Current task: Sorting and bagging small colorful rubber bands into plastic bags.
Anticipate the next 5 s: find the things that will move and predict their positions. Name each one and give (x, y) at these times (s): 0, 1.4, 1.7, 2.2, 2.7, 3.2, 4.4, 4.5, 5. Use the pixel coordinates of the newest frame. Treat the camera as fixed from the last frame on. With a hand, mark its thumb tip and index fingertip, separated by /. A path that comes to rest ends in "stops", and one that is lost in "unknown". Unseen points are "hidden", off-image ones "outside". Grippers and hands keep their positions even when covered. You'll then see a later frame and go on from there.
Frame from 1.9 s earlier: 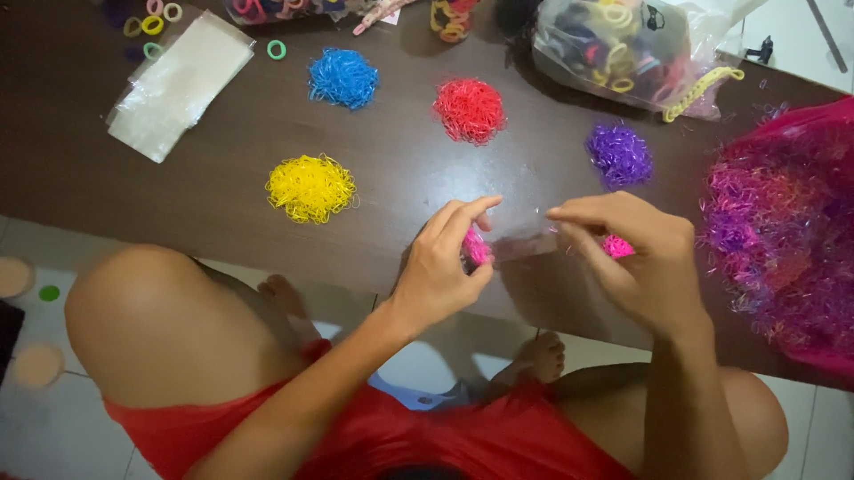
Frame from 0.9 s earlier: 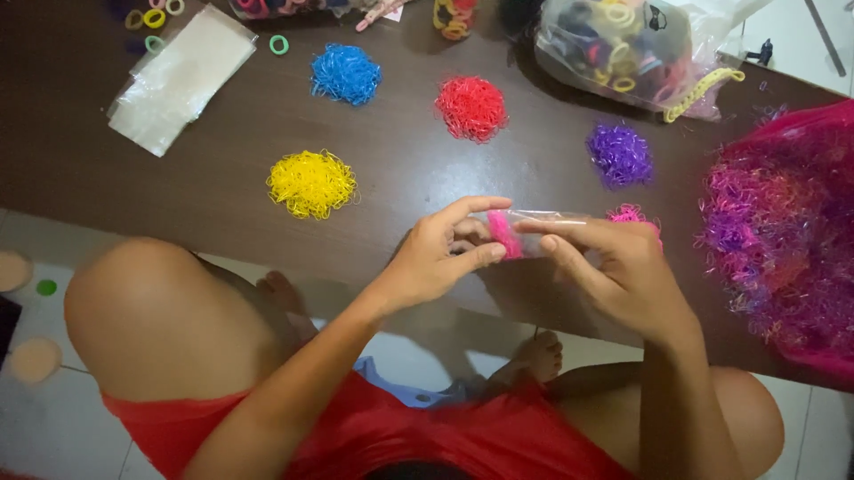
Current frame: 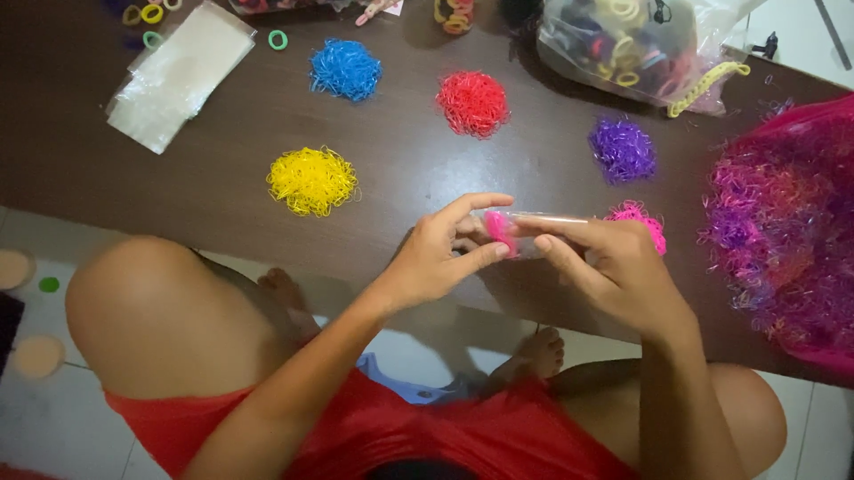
small clear plastic bag with pink rubber bands: (508, 232) (496, 238) (497, 233) (486, 225) (480, 224) (485, 228) (487, 242) (487, 241) (504, 231)
left hand: (505, 248)/(509, 193) (499, 250)/(501, 193) (500, 245)/(498, 191) (482, 250)/(498, 190) (488, 248)/(491, 187) (485, 250)/(495, 193) (491, 268)/(517, 205) (493, 269)/(516, 203) (492, 245)/(493, 170)
right hand: (549, 243)/(525, 222) (529, 246)/(495, 231) (543, 243)/(516, 222) (606, 196)/(574, 182) (563, 226)/(568, 218) (585, 216)/(588, 210) (514, 265)/(495, 270) (521, 258)/(494, 262) (539, 252)/(505, 240)

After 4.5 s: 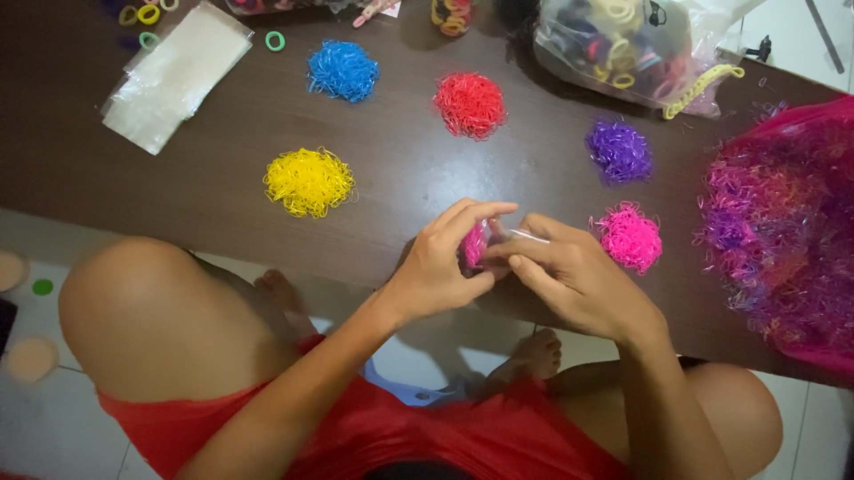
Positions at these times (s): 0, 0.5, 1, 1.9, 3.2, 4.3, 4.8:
small clear plastic bag with pink rubber bands: (484, 243) (501, 233) (499, 237) (501, 233) (495, 240) (494, 228) (479, 221)
left hand: (491, 271)/(513, 205) (490, 248)/(491, 171) (489, 251)/(493, 177) (490, 237)/(492, 199) (495, 243)/(494, 201) (497, 249)/(494, 201) (489, 218)/(480, 203)
right hand: (518, 260)/(491, 265) (536, 254)/(502, 242) (527, 260)/(504, 246) (536, 247)/(508, 237) (530, 246)/(490, 263) (535, 247)/(513, 249) (507, 233)/(514, 209)

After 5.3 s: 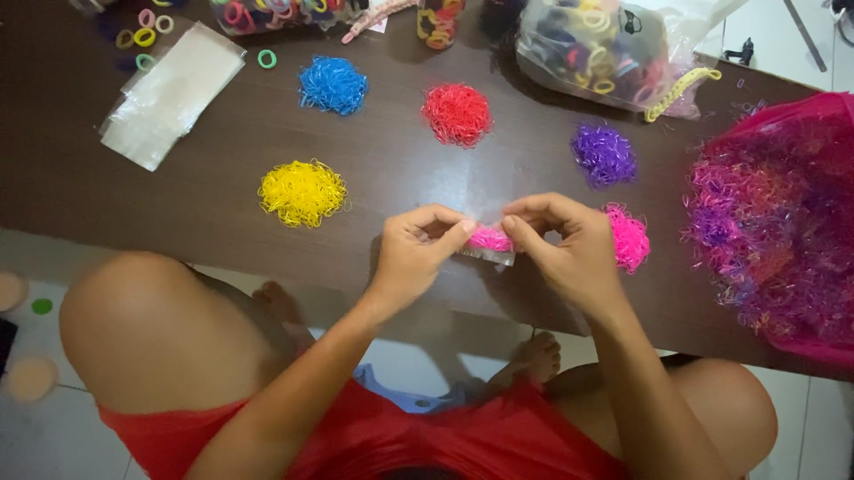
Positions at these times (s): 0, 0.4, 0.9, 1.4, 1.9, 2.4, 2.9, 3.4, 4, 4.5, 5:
small clear plastic bag with pink rubber bands: (488, 236) (488, 240) (497, 241) (502, 258) (497, 259) (482, 254) stops
left hand: (471, 226)/(472, 226) (472, 228)/(467, 208) (481, 240)/(473, 211) (481, 249)/(486, 221) (479, 241)/(485, 216) (498, 280)/(497, 206) (480, 259)/(488, 211) stops
right hand: (504, 223)/(506, 210) (503, 234)/(507, 207) (517, 222)/(528, 184) (530, 226)/(533, 236) (535, 237)/(533, 227) (530, 243)/(518, 220) (605, 200)/(589, 171) (579, 222)/(592, 219) (574, 195)/(580, 198) (580, 224)/(570, 208) (568, 259)/(566, 244)

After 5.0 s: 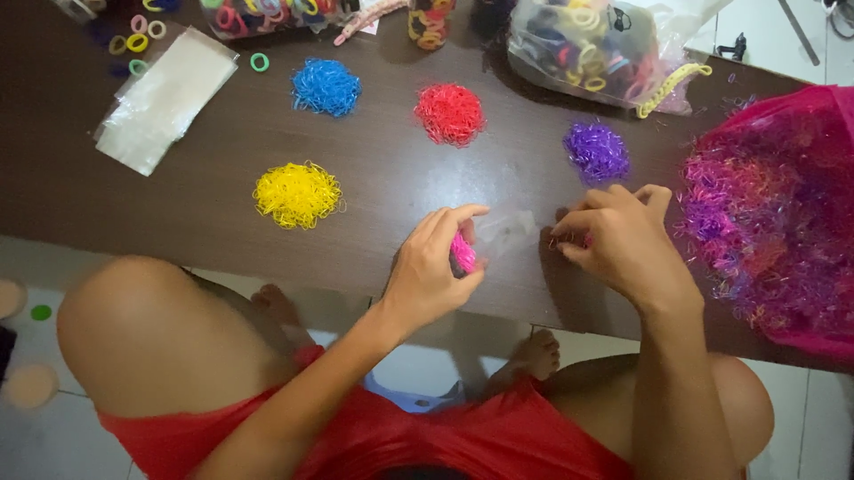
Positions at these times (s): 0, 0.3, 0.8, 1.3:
right hand: (565, 256)/(562, 241) (538, 240)/(561, 239) (542, 215)/(542, 210) (503, 261)/(486, 251)

